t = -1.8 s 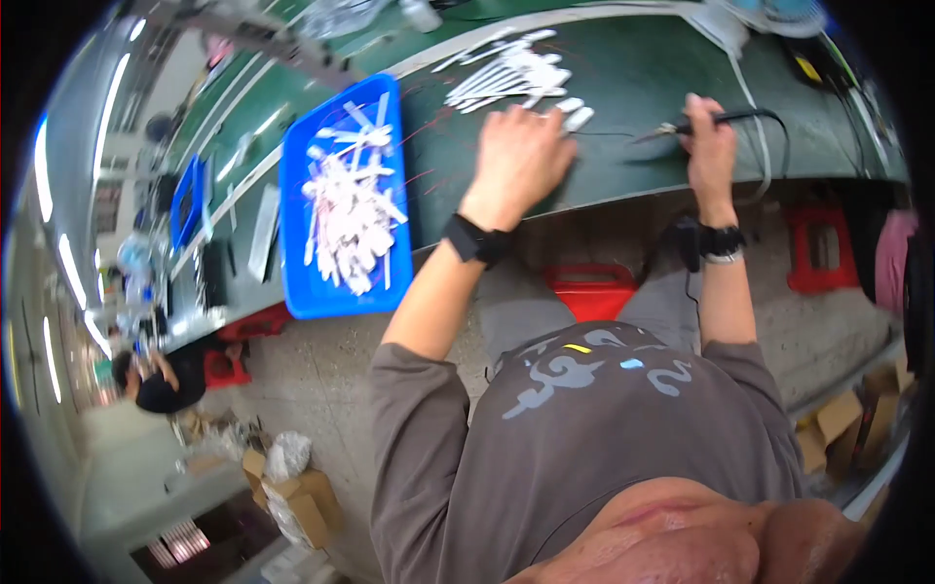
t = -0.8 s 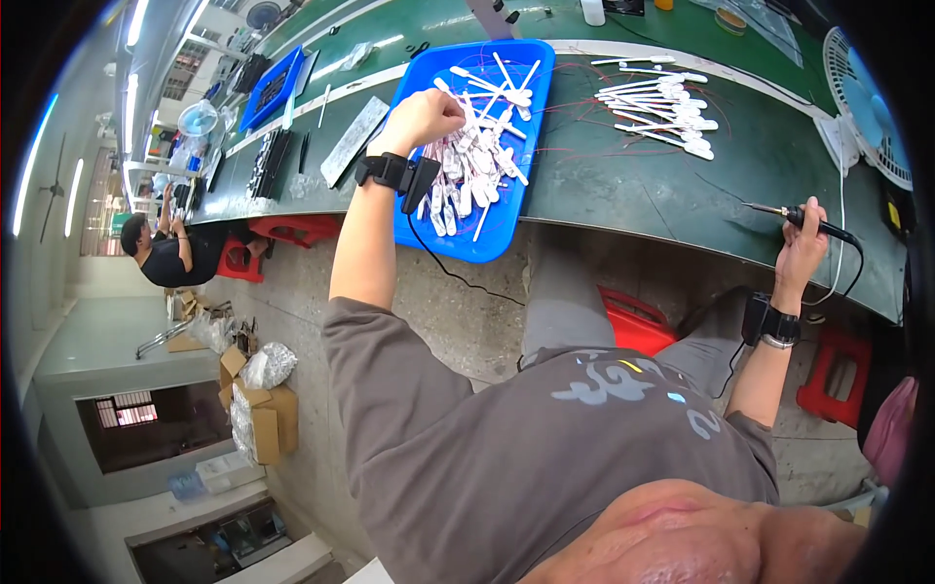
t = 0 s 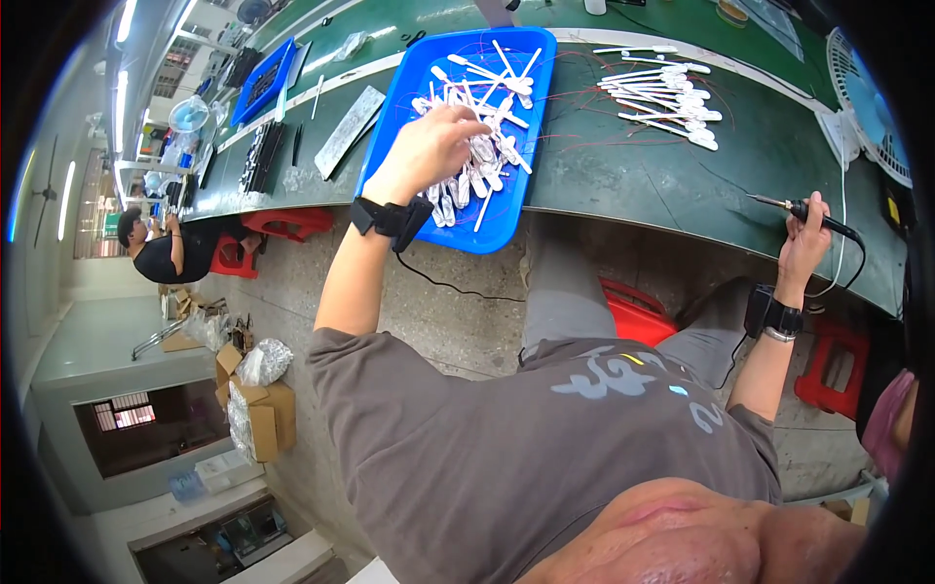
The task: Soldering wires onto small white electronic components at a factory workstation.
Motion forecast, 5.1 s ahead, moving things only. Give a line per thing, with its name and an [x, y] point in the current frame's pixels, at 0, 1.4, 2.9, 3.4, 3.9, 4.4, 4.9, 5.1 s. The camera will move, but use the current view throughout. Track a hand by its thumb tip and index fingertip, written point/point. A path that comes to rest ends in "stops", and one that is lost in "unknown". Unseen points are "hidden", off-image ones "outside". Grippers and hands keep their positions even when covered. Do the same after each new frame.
white wired stick component: [473, 128] [339, 51] [419, 45] hidden hidden hidden hidden hidden
left hand: [477, 142]/[484, 134] [301, 28]/[304, 23] [422, 22]/[424, 13] [468, 119]/[469, 107] [424, 103]/[424, 99] [433, 103]/[435, 96] [413, 91]/[413, 85] [448, 103]/[445, 99]

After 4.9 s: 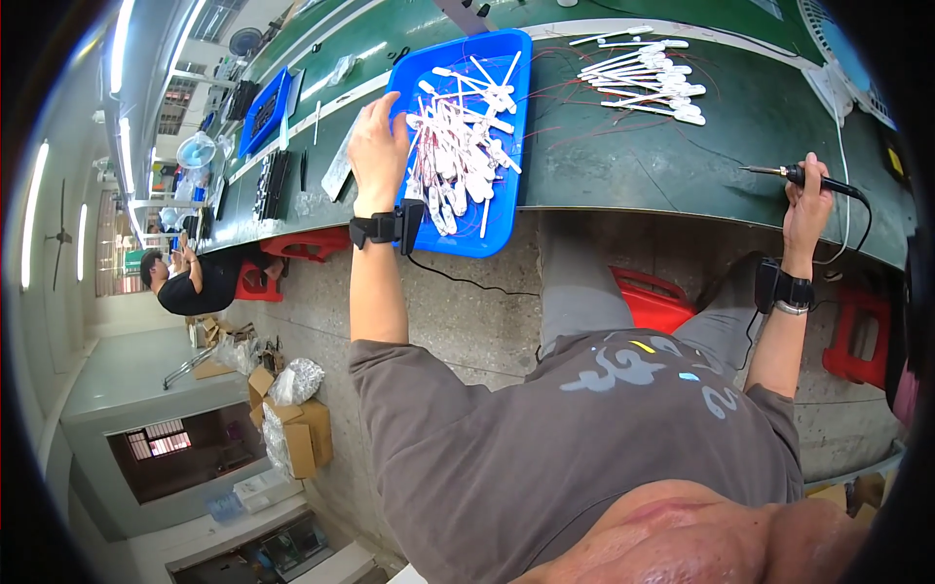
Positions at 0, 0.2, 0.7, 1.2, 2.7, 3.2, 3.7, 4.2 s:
white wired stick component: hidden hidden [460, 140] [332, 83] [678, 161] [678, 161] [679, 162] hidden
left hand: [401, 111]/[401, 105] [436, 118]/[433, 115] [461, 143]/[448, 138] [325, 94]/[331, 89] [706, 176]/[707, 161] stops
right hand: [812, 157]/[803, 163] [813, 160]/[805, 165] [812, 158]/[804, 163] [811, 159]/[803, 161] [799, 153]/[794, 170] [793, 149]/[789, 169] unknown

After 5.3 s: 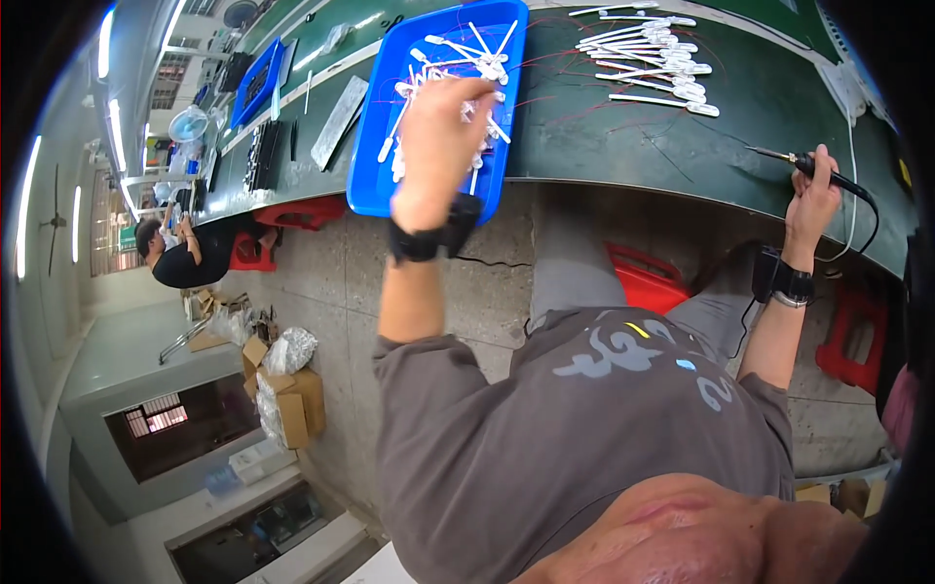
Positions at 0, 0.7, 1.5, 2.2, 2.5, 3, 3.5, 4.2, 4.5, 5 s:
black soldering iron: [808, 166] [812, 166] [811, 170] [796, 160] [790, 155] [789, 157] [792, 158] [806, 164] stops
white wired stick component: hidden [460, 141] [637, 131] [662, 142] [662, 142] [663, 143] [664, 144] [657, 116] [663, 98] [651, 102]
left hand: [504, 108]/[502, 97] [461, 142]/[467, 136] [659, 133]/[671, 115] [699, 158]/[701, 147] unknown
right hand: [822, 150]/[813, 157] [822, 149]/[813, 156] [818, 148]/[809, 152] [796, 137]/[790, 156] [788, 134]/[783, 155] [788, 135]/[785, 158] [793, 136]/[787, 157] [812, 146]/[804, 160] stops

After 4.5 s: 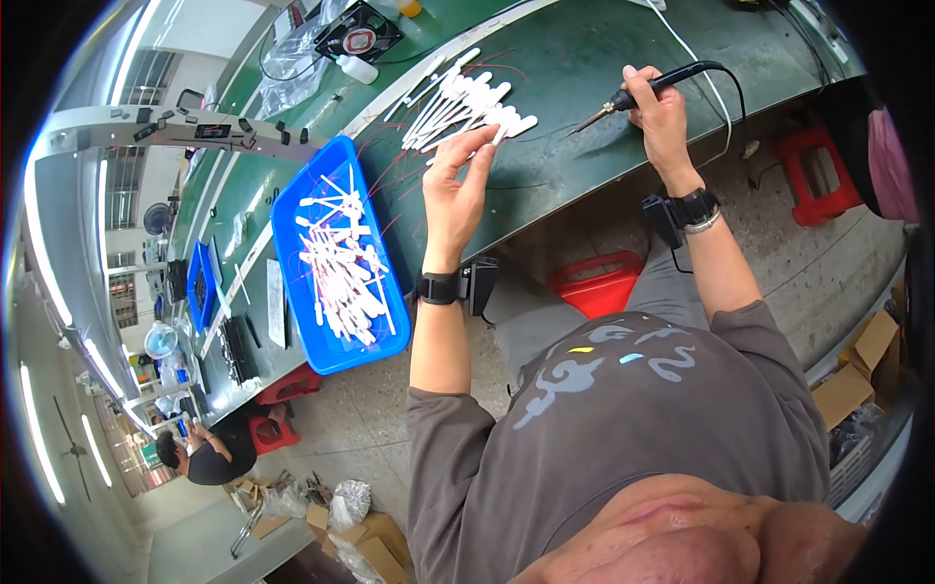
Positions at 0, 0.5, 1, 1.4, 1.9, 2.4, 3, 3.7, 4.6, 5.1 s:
black soldering iron: [636, 93] [639, 95] [625, 99] [620, 101] [616, 102] [615, 103] [650, 95] [658, 84] stops
white wired stick component: [488, 143] [480, 155] [513, 173] [514, 175] hidden hidden [511, 152] [500, 152] stops
left hand: [493, 151]/[494, 133] [476, 155]/[481, 136] [538, 170]/[545, 156] [540, 170]/[548, 156] unknown
right hand: [629, 72]/[632, 91] [628, 74]/[633, 94] [613, 80]/[621, 103] [606, 81]/[617, 103] [601, 82]/[612, 103] [601, 84]/[613, 106] [647, 65]/[639, 73] [666, 62]/[659, 83] [663, 64]/[653, 80] [663, 64]/[652, 78]

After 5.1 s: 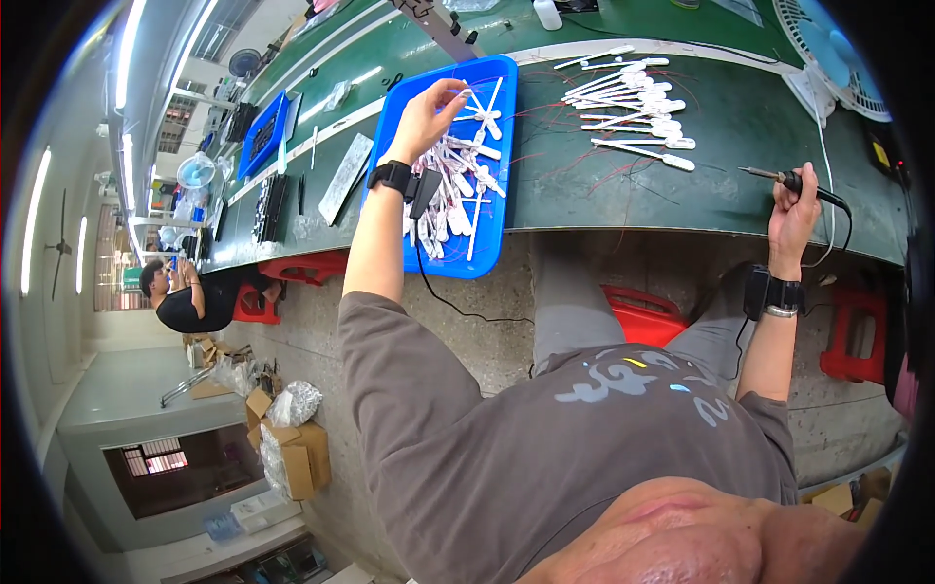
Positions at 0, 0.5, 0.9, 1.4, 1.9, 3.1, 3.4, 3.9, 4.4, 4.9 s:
white wired stick component: [472, 102] [466, 87] [471, 99] [411, 57] [431, 73] [425, 73] [484, 94] [490, 102] hidden hidden
white wired stick component: hidden hidden hidden hidden hidden hidden hidden hidden [476, 113] [413, 116]
left hand: [464, 100]/[458, 94] [455, 77]/[454, 67] [462, 89]/[464, 75] [408, 39]/[406, 23] [431, 74]/[435, 57] [427, 71]/[434, 57] [483, 98]/[498, 88] [486, 109]/[507, 101] [473, 113]/[487, 108] [397, 116]/[391, 116]

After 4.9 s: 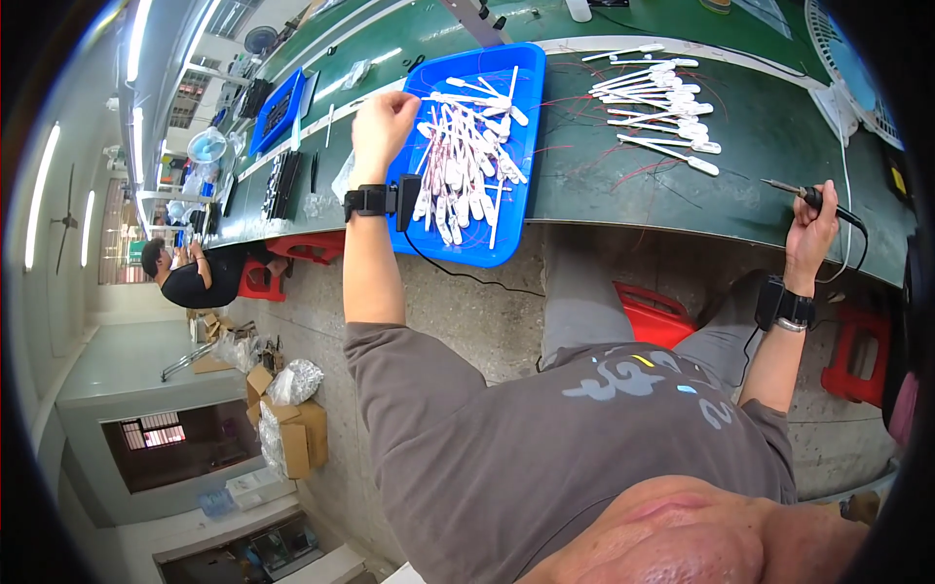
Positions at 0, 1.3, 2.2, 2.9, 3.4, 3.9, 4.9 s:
white wired stick component: hidden hidden hidden [497, 91] [452, 41] [450, 59] [481, 59]
left hand: [419, 97]/[413, 97] [417, 83]/[417, 101] [439, 77]/[437, 66] [490, 92]/[487, 82] [431, 32]/[431, 22] [434, 47]/[431, 36] [468, 50]/[469, 40]

